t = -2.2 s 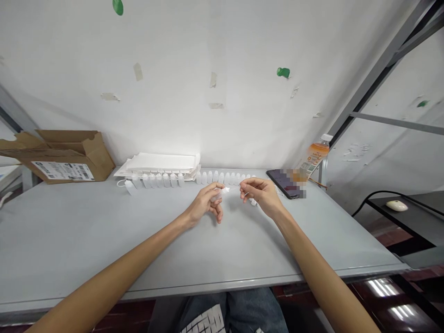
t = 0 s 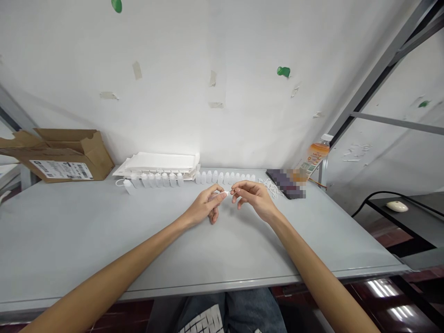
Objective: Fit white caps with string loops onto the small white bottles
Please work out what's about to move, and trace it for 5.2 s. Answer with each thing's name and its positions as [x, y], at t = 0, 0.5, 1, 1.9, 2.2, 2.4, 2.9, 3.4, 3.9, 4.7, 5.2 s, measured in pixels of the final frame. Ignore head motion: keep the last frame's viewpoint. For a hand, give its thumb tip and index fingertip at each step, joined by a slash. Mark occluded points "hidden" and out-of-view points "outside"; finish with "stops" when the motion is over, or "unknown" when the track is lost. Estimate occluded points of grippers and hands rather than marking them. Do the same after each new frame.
small translucent white bottle: [219, 195] [219, 195] [219, 194] [218, 194] [218, 195] [218, 194] [218, 196] [218, 198] [220, 193] [177, 190] [137, 196]
small white cap: [228, 193] [228, 193] [228, 192] [227, 192] [227, 192] [226, 191] [226, 193] [225, 196] [227, 190] [179, 182] [139, 189]
left hand: [227, 193]/[224, 197] [227, 194]/[224, 196] [226, 193]/[224, 196] [226, 192]/[224, 196] [226, 193]/[224, 196] [226, 193]/[225, 195] [226, 194]/[224, 197] [227, 196]/[224, 198] [228, 192]/[224, 193] [184, 191]/[181, 186] [146, 196]/[142, 195]
right hand: [235, 190]/[233, 190] [235, 190]/[233, 191] [235, 189]/[233, 190] [235, 188]/[233, 189] [234, 189]/[232, 190] [234, 189]/[233, 190] [233, 190]/[231, 192] [229, 192]/[229, 197] [233, 189]/[232, 186] [250, 180]/[248, 179] [250, 181]/[247, 181]

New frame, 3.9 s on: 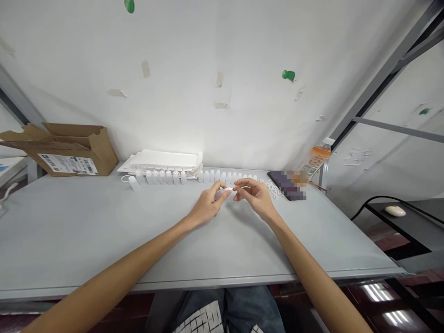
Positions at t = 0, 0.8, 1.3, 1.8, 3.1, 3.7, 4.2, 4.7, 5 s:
small translucent white bottle: [223, 191] [182, 188] [142, 192] [142, 189] [144, 185] stops
small white cap: [230, 189] [184, 180] [143, 186] [143, 183] stops
small translucent white bottle: [201, 177] [201, 177] [201, 177] [201, 177] [201, 177] [201, 177] [202, 177] [201, 178] [203, 186]
left hand: [231, 191]/[227, 192] [188, 188]/[185, 184] [149, 192]/[146, 191] [152, 190]/[144, 196] [200, 178]/[201, 176] [198, 176]/[200, 175] [193, 176]/[199, 175] [190, 187]/[196, 190] [195, 190]/[203, 193]
right hand: [236, 188]/[235, 185] [252, 180]/[251, 179] [253, 181]/[250, 181] [252, 181]/[249, 181] [268, 179]/[261, 177] [273, 178]/[266, 177] stops

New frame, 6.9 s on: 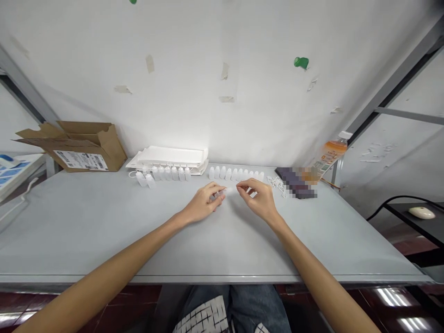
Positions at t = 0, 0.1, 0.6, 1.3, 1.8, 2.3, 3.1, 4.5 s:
tiny white dropper tip: [236, 187] [234, 187] [230, 193] [229, 196] stops
right hand: [241, 188]/[236, 190] [239, 190]/[234, 191] [231, 192]/[228, 192] [229, 198]/[226, 195] [229, 198]/[226, 194] [229, 196]/[226, 194] [227, 199]/[227, 197] [228, 196]/[230, 196]

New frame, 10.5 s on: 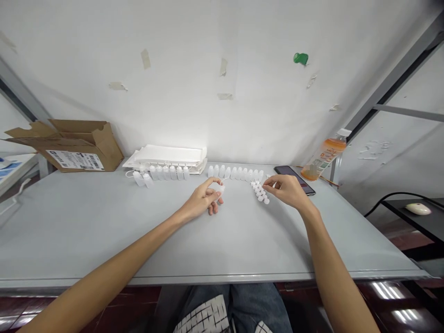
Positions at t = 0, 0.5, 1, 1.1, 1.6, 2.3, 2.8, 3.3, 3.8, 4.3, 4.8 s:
small translucent white bottle: [218, 191] [221, 193] [223, 193] [222, 192] [220, 192] [225, 198] [227, 200] stops
small white cap: [267, 202] [267, 202] [270, 200] [270, 200] [270, 199] [251, 185] [233, 196] [234, 198] stops
tiny white dropper tip: [223, 188] [227, 190] [228, 188] [227, 187] [225, 187] [230, 194] hidden hidden hidden hidden hidden
left hand: [224, 191]/[222, 187] [227, 197]/[221, 192] [228, 197]/[221, 185] [227, 197]/[222, 180] [226, 195]/[223, 187] [231, 204]/[226, 196] [232, 206]/[228, 199] stops
right hand: [264, 186]/[264, 189] [268, 195]/[272, 199] [272, 200]/[272, 202] [273, 199]/[272, 203] [273, 198]/[272, 202] [257, 182]/[254, 187] [235, 194]/[234, 197] [234, 200]/[232, 198] [236, 202]/[234, 199] stops

